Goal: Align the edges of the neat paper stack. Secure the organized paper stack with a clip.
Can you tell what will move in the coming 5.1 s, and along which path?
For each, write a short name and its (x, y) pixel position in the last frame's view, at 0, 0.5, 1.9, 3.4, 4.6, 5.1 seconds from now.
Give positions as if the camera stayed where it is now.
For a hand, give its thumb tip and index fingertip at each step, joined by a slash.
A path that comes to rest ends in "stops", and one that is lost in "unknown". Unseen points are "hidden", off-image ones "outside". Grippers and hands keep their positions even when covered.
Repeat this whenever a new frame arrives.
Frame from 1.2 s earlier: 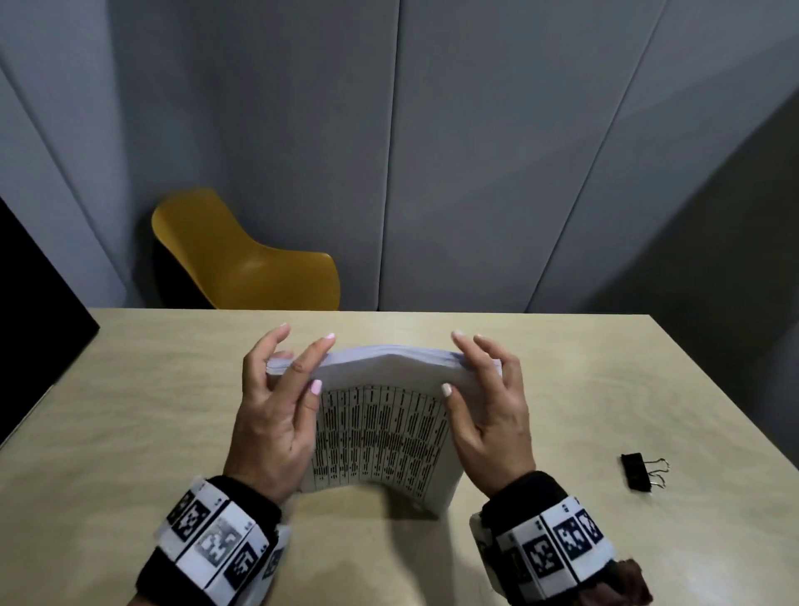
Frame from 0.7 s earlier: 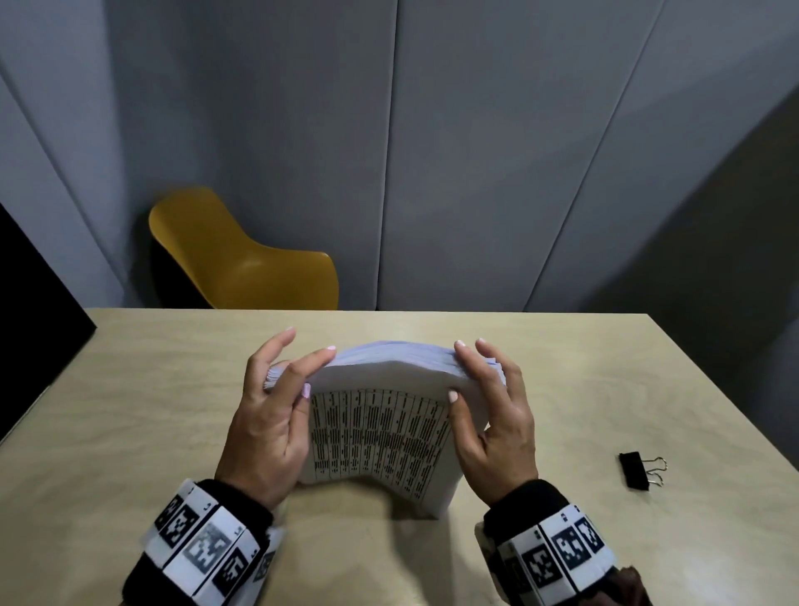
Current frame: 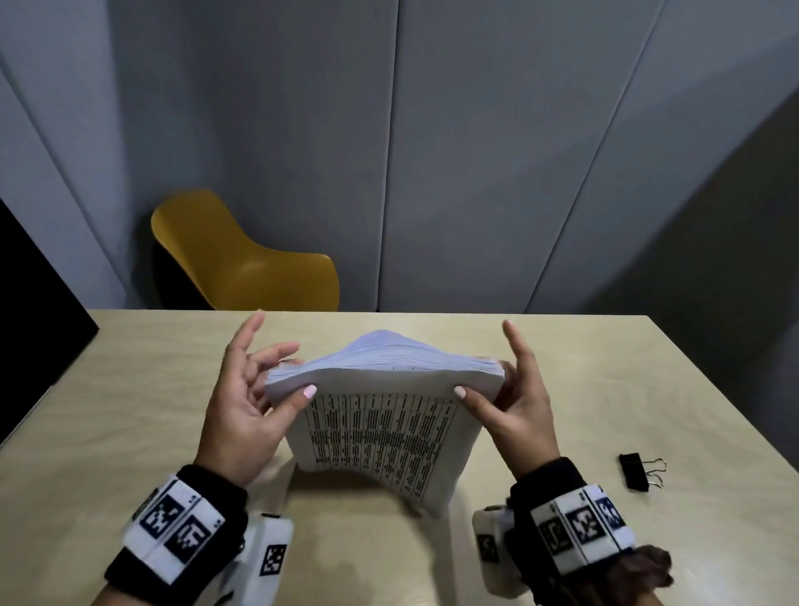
stack of printed paper: (382, 422) (388, 424) (377, 522) (375, 531) (384, 528) (384, 531)
black binder clip: (637, 472) (637, 472) (637, 472) (426, 504) (431, 425) (391, 408)
left hand: (313, 391)/(271, 316) (347, 427)/(336, 385) (336, 525)/(324, 511) (334, 511)/(325, 499) (338, 512)/(339, 508) (335, 516)/(335, 513)
right hand: (454, 393)/(495, 327) (438, 412)/(443, 391) (419, 530)/(426, 505) (416, 492)/(410, 481) (436, 415)/(426, 398) (399, 397)/(385, 386)

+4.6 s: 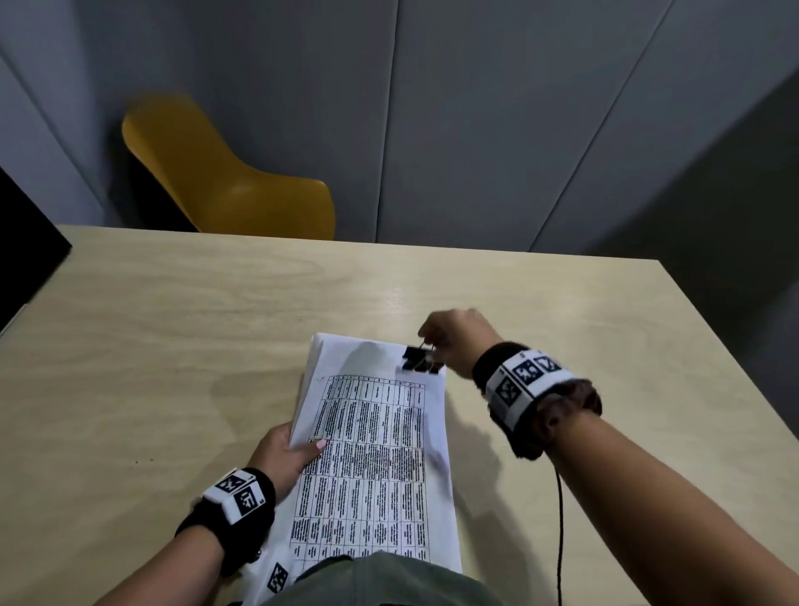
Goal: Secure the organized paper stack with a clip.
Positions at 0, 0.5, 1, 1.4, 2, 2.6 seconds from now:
black binder clip: (422, 360) (382, 344) (385, 353) (387, 353) (394, 364) (380, 350)
right hand: (429, 350)/(420, 333) (390, 330)/(376, 318) (386, 388)/(380, 357) (384, 318)/(382, 358) (377, 389)/(391, 363) (398, 352)/(401, 335)

